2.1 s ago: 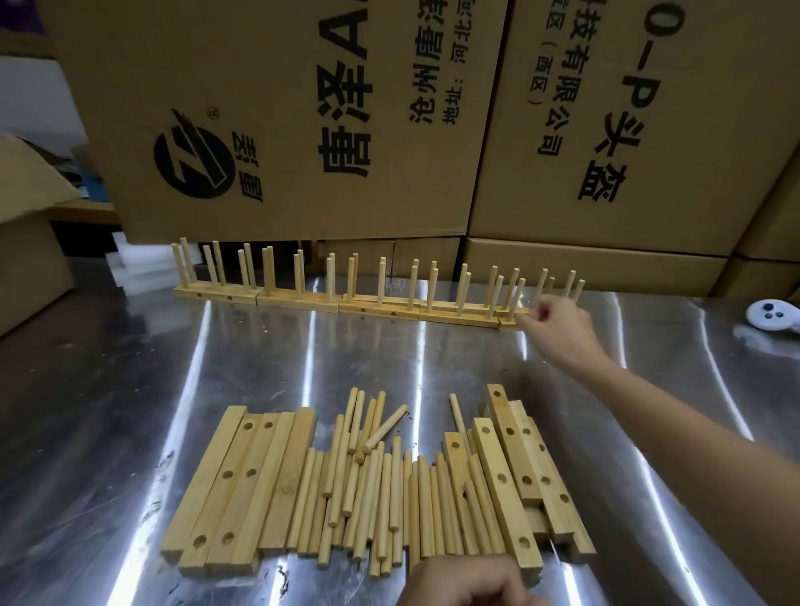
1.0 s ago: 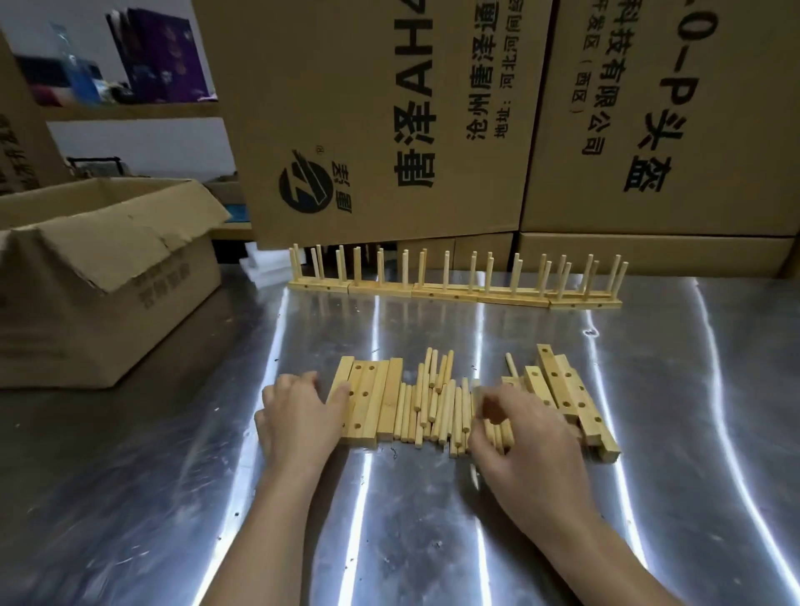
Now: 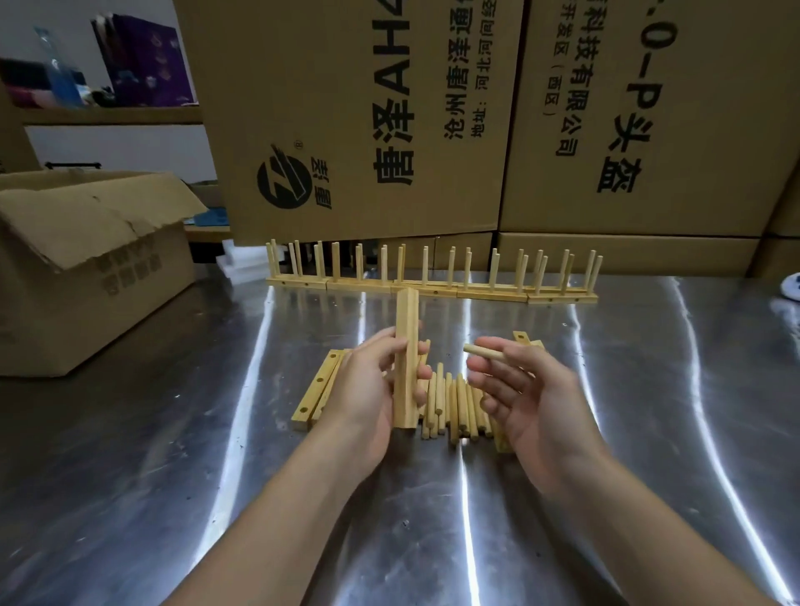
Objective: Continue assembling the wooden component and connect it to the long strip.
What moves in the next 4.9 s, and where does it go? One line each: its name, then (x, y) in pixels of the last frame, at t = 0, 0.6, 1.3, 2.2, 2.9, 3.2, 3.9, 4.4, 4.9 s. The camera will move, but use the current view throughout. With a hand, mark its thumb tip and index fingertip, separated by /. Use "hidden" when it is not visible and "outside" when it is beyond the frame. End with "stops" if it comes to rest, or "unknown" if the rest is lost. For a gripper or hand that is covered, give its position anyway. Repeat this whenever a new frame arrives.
wooden bar with three holes: (406, 359) (409, 374) (411, 360) (437, 351) (458, 357) (442, 378) (485, 372) (492, 378) (494, 388)
pale wooden dowel: (488, 354) (469, 341) (467, 342) (484, 353) (483, 344) (511, 351) (539, 394) (541, 398) (547, 402)
left hand: (404, 340)/(425, 327) (403, 326)/(449, 334) (456, 345)/(452, 339) (435, 336)/(466, 332) (458, 351)/(485, 346) (449, 350)/(469, 364) (491, 367)/(484, 409) (495, 372)/(492, 415) (495, 377)/(495, 416)
right hand: (499, 351)/(475, 347) (484, 346)/(475, 342) (484, 340)/(456, 365) (473, 354)/(471, 361) (493, 343)/(479, 365) (554, 296)/(514, 306) (618, 281)/(499, 324) (601, 284)/(496, 343) (605, 277)/(495, 338)

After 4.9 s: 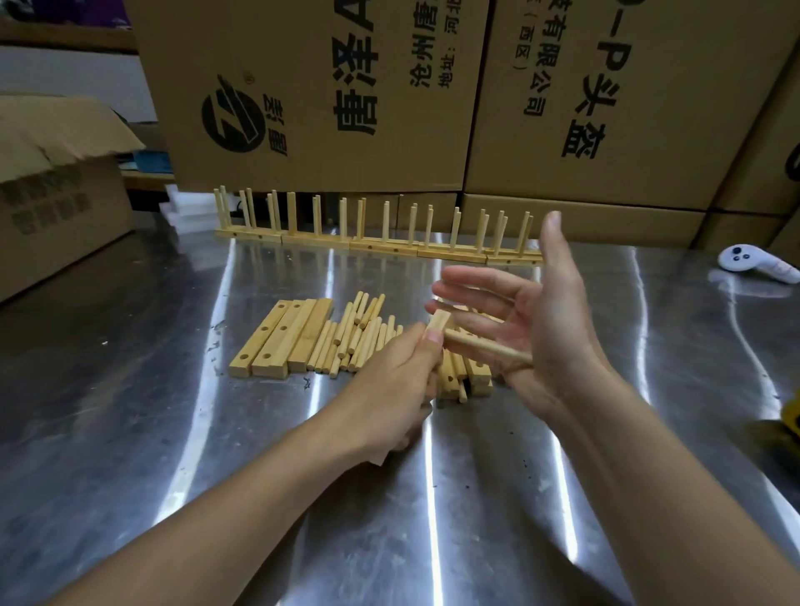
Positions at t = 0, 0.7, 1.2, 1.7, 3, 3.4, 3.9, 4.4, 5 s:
wooden bar with three holes: (435, 330) (422, 296) (420, 291) (431, 298) (300, 306) (310, 322) (313, 325) (325, 328) (320, 328)
pale wooden dowel: (488, 346) (476, 320) (477, 327) (490, 325) (309, 226) (336, 251) (343, 253) (365, 258) (358, 263)
darker wooden dowel: hidden hidden hidden hidden (398, 363) (398, 363) (396, 358) (391, 305) (382, 316)
left hand: (437, 320)/(436, 359) (421, 299)/(421, 345) (420, 291)/(425, 337) (436, 299)/(446, 342) (291, 255)/(313, 274) (305, 270)/(331, 290) (310, 271)/(332, 294) (350, 276)/(349, 299) (356, 298)/(343, 302)
right hand: (548, 217)/(439, 281) (532, 214)/(416, 282) (543, 202)/(416, 270) (577, 203)/(432, 278) (429, 339)/(416, 329) (386, 384)/(388, 333) (396, 341)/(392, 331) (439, 288)/(405, 286) (415, 320)/(389, 321)

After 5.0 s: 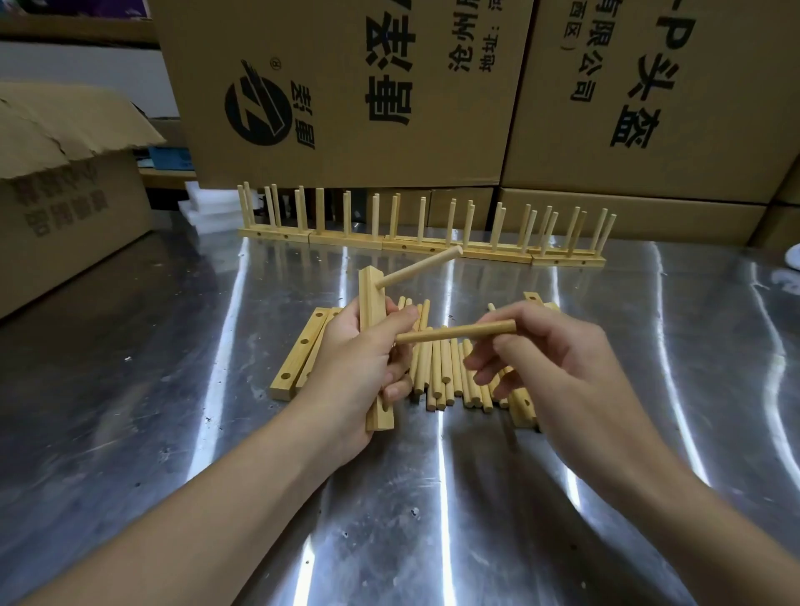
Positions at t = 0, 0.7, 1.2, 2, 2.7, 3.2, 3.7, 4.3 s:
wooden bar with three holes: (375, 344) (396, 358) (419, 365) (419, 362) (460, 394) (450, 375) (455, 409) (450, 436)
pale wooden dowel: (419, 267) (455, 286) (494, 310) (489, 297) (553, 322) (536, 281) (480, 301) (456, 354)
darker wooden dowel: (455, 332) (457, 349) (471, 375) (479, 370) (487, 391) (510, 369) (484, 371) (465, 401)
left hand: (416, 309)/(401, 313) (392, 286)/(427, 325) (419, 290)/(454, 338) (412, 289)/(454, 317) (457, 291)/(532, 365) (428, 269)/(497, 343) (438, 330)/(480, 345) (434, 362)/(467, 377)
right hand: (498, 337)/(469, 340) (466, 346)/(469, 377) (447, 372)/(451, 389) (438, 368)/(427, 397) (495, 396)/(510, 418) (475, 360)/(483, 392) (550, 230)/(576, 297) (470, 326)/(540, 349)

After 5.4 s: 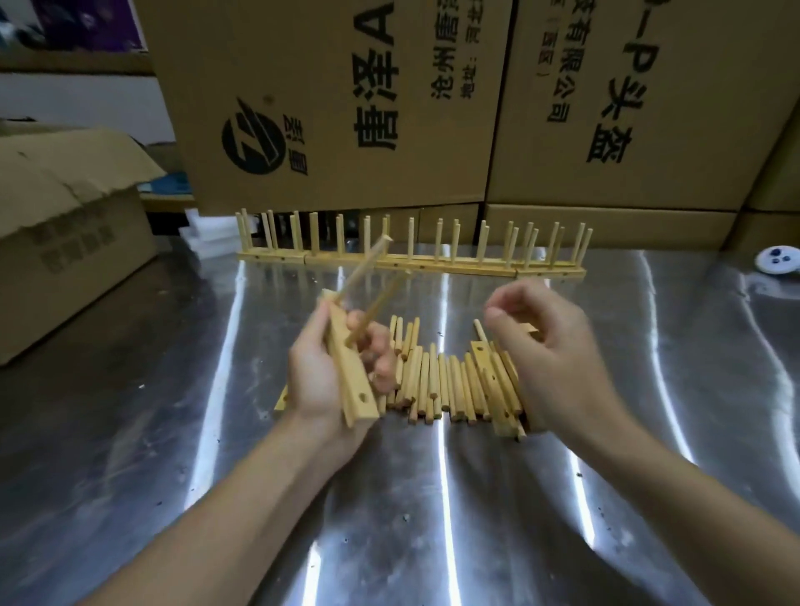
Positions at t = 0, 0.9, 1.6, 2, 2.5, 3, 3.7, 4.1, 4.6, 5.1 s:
wooden bar with three holes: (349, 357) (310, 350) (318, 354) (319, 354) (319, 357) (367, 380) (372, 375) (369, 373) (381, 379) (373, 382)
pale wooden dowel: (362, 269) (328, 278) (343, 282) (343, 283) (333, 288) (385, 302) (396, 292) (391, 290) (407, 295) (400, 304)
darker wooden dowel: (379, 306) (345, 306) (358, 313) (358, 314) (347, 307) (392, 321) (409, 325) (401, 319) (419, 326) (416, 338)
tan wooden dowel: hidden (416, 337) (423, 334) (419, 333) (412, 303) (437, 364) (405, 391) (415, 404) (431, 375) (435, 395)
left hand: (328, 298)/(361, 326) (296, 293)/(318, 320) (310, 295)/(331, 326) (311, 295)/(330, 327) (304, 303)/(329, 322) (362, 325)/(402, 344) (361, 314)/(389, 341) (357, 317)/(399, 325) (367, 317)/(412, 324) (358, 314)/(381, 353)
right hand: (491, 310)/(485, 315) (411, 327)/(410, 315) (418, 318)/(421, 315) (416, 317)/(423, 313) (414, 279)/(410, 270) (456, 348)/(456, 332) (406, 411)/(423, 394) (413, 413)/(405, 409) (428, 391)/(421, 382) (423, 412)/(433, 406)

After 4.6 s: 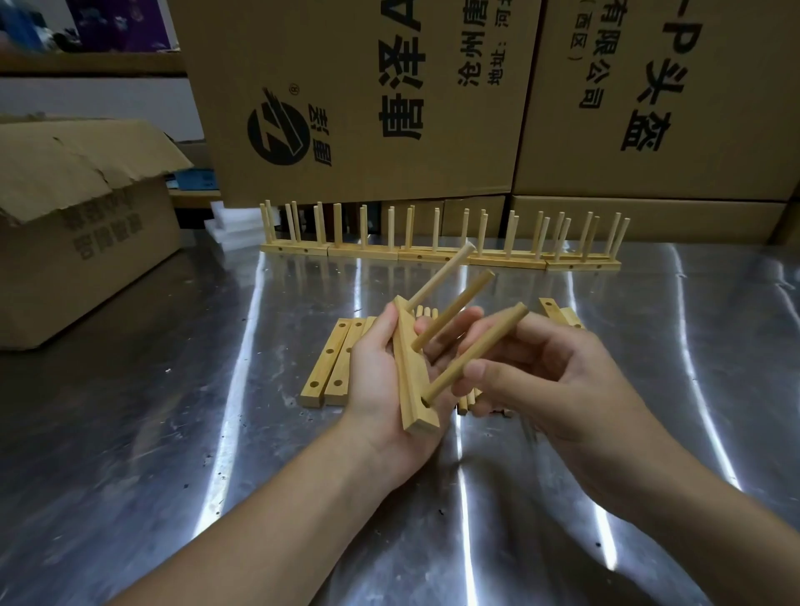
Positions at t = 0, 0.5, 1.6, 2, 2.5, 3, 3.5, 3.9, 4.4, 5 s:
wooden bar with three holes: (412, 365) (405, 367) (403, 351) (389, 350) (385, 347) (398, 342) (407, 353) (353, 333) (367, 344) (371, 347)
pale wooden dowel: (440, 276) (435, 285) (452, 272) (416, 271) (416, 265) (459, 266) (469, 277) (376, 256) (393, 273) (399, 276)
darker wooden dowel: (452, 310) (451, 320) (465, 332) (436, 310) (433, 301) (467, 326) (476, 340) (400, 296) (416, 311) (418, 315)
tan wooden dowel: (474, 354) (477, 377) (478, 408) (471, 377) (463, 383) (464, 411) (470, 418) (538, 328) (582, 351) (586, 357)
left hand: (398, 299)/(445, 308) (389, 296)/(415, 335) (382, 268)/(425, 322) (361, 277)/(393, 319) (364, 277)/(395, 310) (390, 258)/(421, 317) (399, 269)/(431, 327) (320, 263)/(362, 303) (339, 276)/(375, 316) (345, 278)/(379, 318)
right hand: (470, 372)/(463, 360) (464, 395)/(476, 389) (447, 405)/(439, 431) (476, 370)/(476, 378) (477, 383)/(440, 376) (435, 411)/(411, 416) (458, 416)/(437, 432) (554, 324)/(535, 307) (554, 337)/(539, 322) (566, 347)/(546, 331)

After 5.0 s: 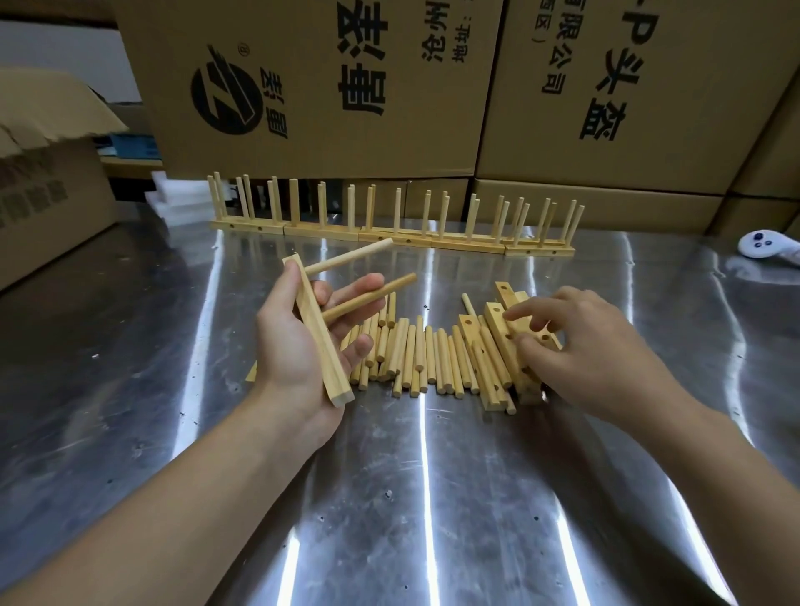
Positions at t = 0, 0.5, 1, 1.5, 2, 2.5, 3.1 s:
wooden bar with three holes: (319, 330) (321, 332) (320, 331) (319, 330) (341, 341) (351, 340) (359, 336)
pale wooden dowel: (349, 256) (350, 258) (348, 258) (346, 258) (367, 266) (395, 254) (414, 258)
darker wooden dowel: (369, 297) (371, 299) (369, 297) (366, 297) (387, 301) (409, 296) (427, 318)
light wooden dowel: hidden hidden hidden (474, 384) (446, 379) (406, 376) (427, 405)
left hand: (291, 257)/(327, 299) (293, 256)/(327, 301) (294, 258)/(327, 299) (291, 259)/(326, 298) (316, 269)/(344, 304) (342, 263)/(364, 309) (347, 253)/(380, 313)
right hand: (516, 330)/(499, 314) (484, 412)/(456, 356) (483, 405)/(459, 350) (487, 395)/(454, 355) (448, 388)/(420, 331) (429, 364)/(405, 380) (379, 423)/(396, 435)

